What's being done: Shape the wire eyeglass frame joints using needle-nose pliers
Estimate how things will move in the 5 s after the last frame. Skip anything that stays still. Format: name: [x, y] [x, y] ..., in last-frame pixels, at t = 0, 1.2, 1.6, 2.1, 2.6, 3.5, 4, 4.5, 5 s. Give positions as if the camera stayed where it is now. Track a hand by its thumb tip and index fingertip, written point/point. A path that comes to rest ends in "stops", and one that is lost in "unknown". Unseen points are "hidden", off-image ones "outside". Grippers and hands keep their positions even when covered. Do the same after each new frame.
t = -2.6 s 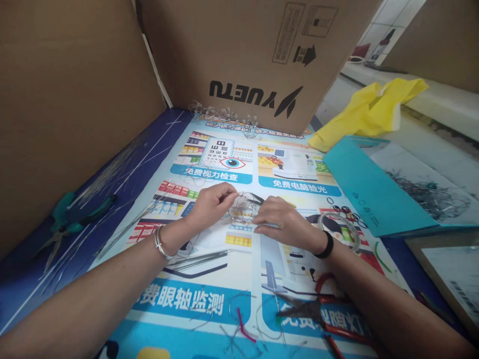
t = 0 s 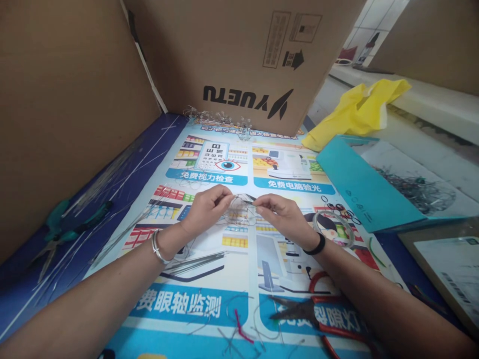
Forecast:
silver wire frame: [239, 208] [241, 214] [240, 214] [243, 210] [244, 200] [250, 208] [247, 209] [240, 201] [240, 171]
left hand: [232, 197]/[231, 200] [234, 200]/[233, 204] [236, 204]/[237, 205] [236, 218]/[241, 203] [234, 204]/[233, 186] [239, 210]/[239, 195] [238, 212]/[239, 196] [232, 198]/[230, 184] [239, 171]/[235, 161]
right hand: [258, 209]/[254, 206] [249, 228]/[240, 203] [246, 226]/[244, 211] [247, 222]/[245, 204] [266, 193]/[253, 192] [262, 226]/[260, 213] [262, 218]/[261, 208] [259, 216]/[257, 200] [255, 216]/[252, 206]

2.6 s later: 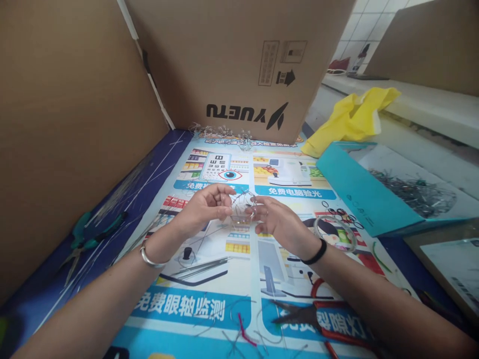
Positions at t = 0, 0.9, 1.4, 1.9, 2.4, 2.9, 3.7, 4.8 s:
silver wire frame: [243, 207] [249, 214] [247, 216] [241, 208] [241, 180] [239, 181] [233, 183] [234, 185]
left hand: [234, 211]/[233, 195] [238, 217]/[239, 202] [238, 218]/[239, 204] [233, 206]/[230, 193] [239, 180]/[236, 172] [239, 181]/[235, 173] [234, 180]/[229, 173] [236, 183]/[230, 176]
right hand: [264, 200]/[253, 200] [261, 231]/[259, 219] [261, 224]/[260, 215] [258, 222]/[256, 207] [255, 222]/[252, 213] [253, 222]/[250, 214] [239, 209]/[237, 190] [240, 209]/[238, 194]

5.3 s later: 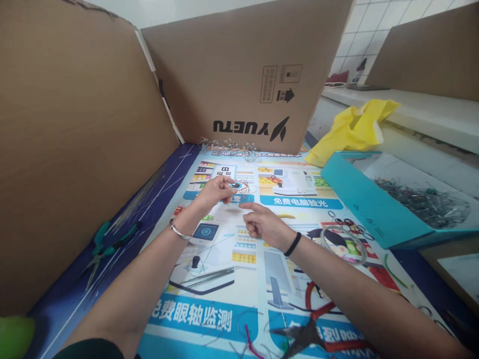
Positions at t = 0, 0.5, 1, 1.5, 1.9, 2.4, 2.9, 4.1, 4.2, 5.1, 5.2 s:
silver wire frame: [239, 193] [240, 194] [240, 197] [241, 199] [242, 200] [244, 201] [246, 198] [246, 200] stops
left hand: [239, 191]/[235, 184] [240, 192]/[237, 185] [240, 194]/[236, 188] [241, 197]/[238, 191] [241, 198]/[238, 192] [242, 199]/[239, 191] [241, 199]/[238, 191] [243, 200]/[241, 193] [243, 200]/[240, 192] [243, 204]/[245, 194] [243, 206]/[245, 195]
right hand: [245, 219]/[240, 206] [243, 221]/[239, 201] [245, 218]/[243, 202] [245, 214]/[245, 206] [247, 213]/[251, 208] [250, 211]/[255, 212] [258, 207]/[261, 196] [251, 204]/[254, 201] [251, 205]/[254, 202] [256, 202]/[256, 195] [258, 203]/[256, 195]

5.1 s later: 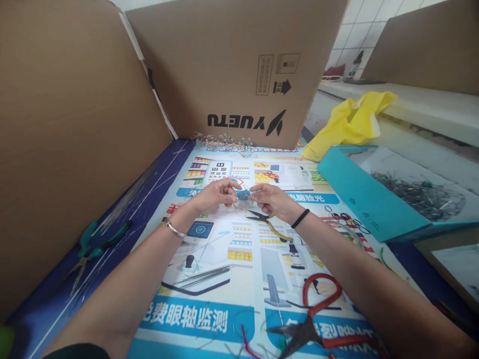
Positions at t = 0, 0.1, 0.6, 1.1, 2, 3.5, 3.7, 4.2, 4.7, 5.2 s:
silver wire frame: [244, 197] [243, 198] [247, 200] [248, 204] [254, 209] [244, 203] [243, 201] [240, 198] [240, 199] [244, 197]
left hand: [239, 200]/[240, 189] [239, 202]/[241, 190] [240, 205]/[244, 193] [240, 206]/[245, 193] [243, 213]/[247, 199] [235, 204]/[238, 192] [234, 202]/[237, 191] [233, 200]/[236, 189] [235, 201]/[238, 190] [237, 201]/[240, 191]
right hand: [252, 198]/[252, 191] [254, 198]/[252, 191] [256, 199]/[251, 190] [255, 192]/[248, 193] [257, 183]/[246, 200] [254, 201]/[247, 193] [254, 198]/[248, 190] [254, 198]/[250, 190] [254, 198]/[250, 191] [252, 202]/[250, 193]

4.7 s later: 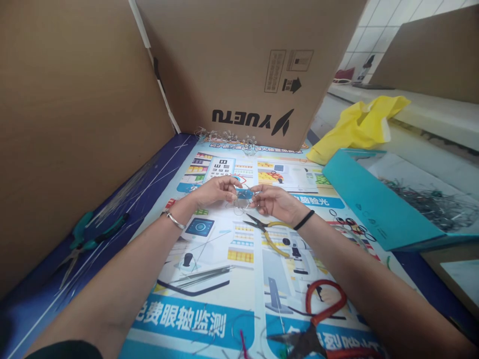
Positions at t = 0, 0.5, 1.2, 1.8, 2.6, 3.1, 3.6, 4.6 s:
silver wire frame: [243, 197] [247, 195] [250, 199] [254, 200] [254, 200] [257, 207] [257, 206] [254, 204]
left hand: [238, 199]/[242, 188] [239, 199]/[243, 189] [244, 200]/[247, 192] [245, 203]/[248, 190] [224, 177]/[224, 170] [192, 210]/[196, 207] [216, 222]/[234, 203] [204, 204]/[211, 200]
right hand: [258, 197]/[254, 190] [255, 201]/[254, 192] [260, 204]/[258, 198] [266, 200]/[259, 193] [266, 196]/[262, 192] [258, 195]/[259, 189] stops

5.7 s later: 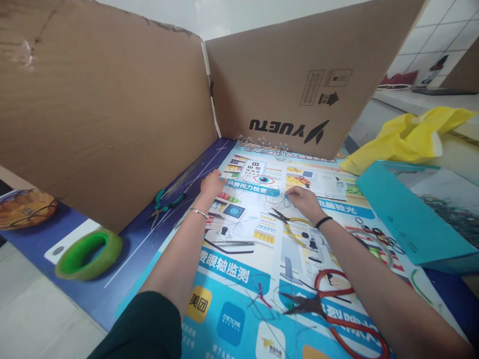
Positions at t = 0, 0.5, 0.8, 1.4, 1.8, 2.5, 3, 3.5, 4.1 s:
silver wire frame: [278, 197] [278, 199] [258, 222] stops
red-handled scissors: [317, 304] [317, 304] [317, 304] [317, 304] [317, 304] [317, 304] [321, 309] [324, 309] [346, 300]
left hand: [226, 181]/[222, 177] [226, 185]/[225, 183] [225, 189]/[224, 185] [228, 198]/[225, 193] [227, 208]/[226, 206] [222, 223]/[221, 223] [223, 242]/[221, 245] unknown
right hand: [291, 197]/[287, 196] [290, 198]/[287, 196] [297, 187]/[296, 185] [239, 235]/[234, 221] [240, 258]/[237, 247] [254, 267]/[247, 259] [290, 301]/[287, 295] [313, 324]/[301, 301] [341, 300]/[332, 293]

